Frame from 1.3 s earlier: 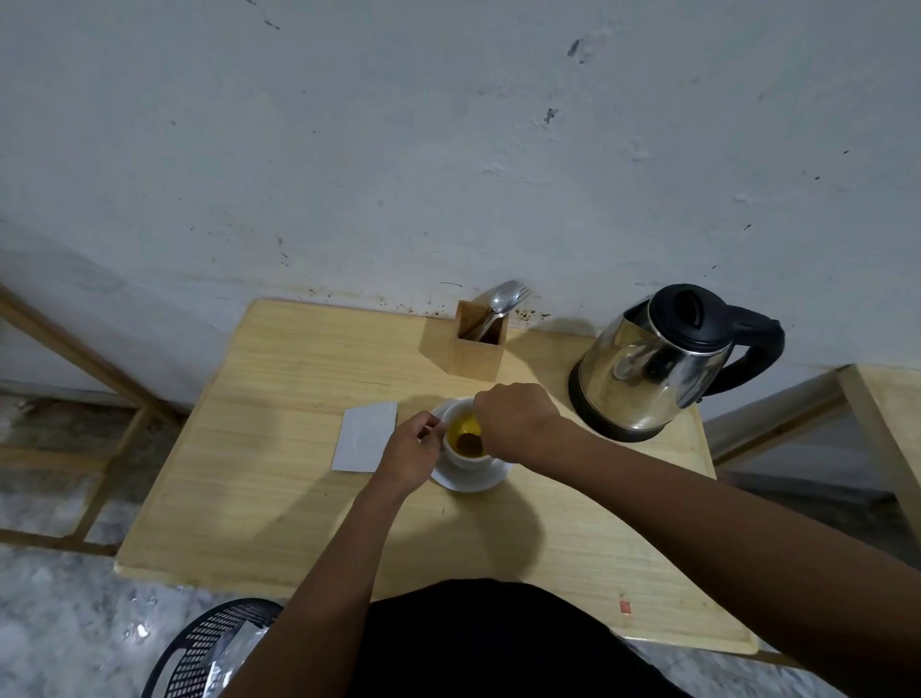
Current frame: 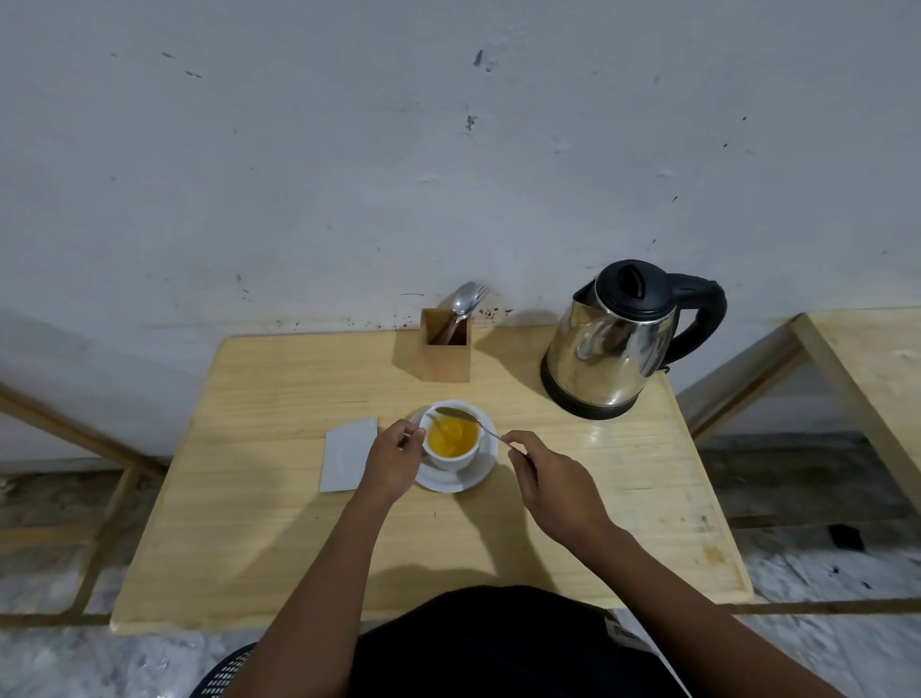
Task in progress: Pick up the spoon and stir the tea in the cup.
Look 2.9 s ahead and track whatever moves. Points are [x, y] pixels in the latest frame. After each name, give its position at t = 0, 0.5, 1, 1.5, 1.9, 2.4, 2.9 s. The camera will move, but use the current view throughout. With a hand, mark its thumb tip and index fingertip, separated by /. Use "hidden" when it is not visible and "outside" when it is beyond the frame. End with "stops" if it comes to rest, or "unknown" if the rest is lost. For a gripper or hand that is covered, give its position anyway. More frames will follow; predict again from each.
metal spoon: [485, 429] [486, 427] [491, 438] [528, 431] [526, 441] [518, 453] [520, 454]
right hand: [514, 451]/[504, 435] [512, 446]/[504, 433] [515, 459]/[510, 452] [545, 463]/[531, 466] [541, 460]/[529, 461] [532, 464]/[525, 482] [534, 466]/[529, 474]

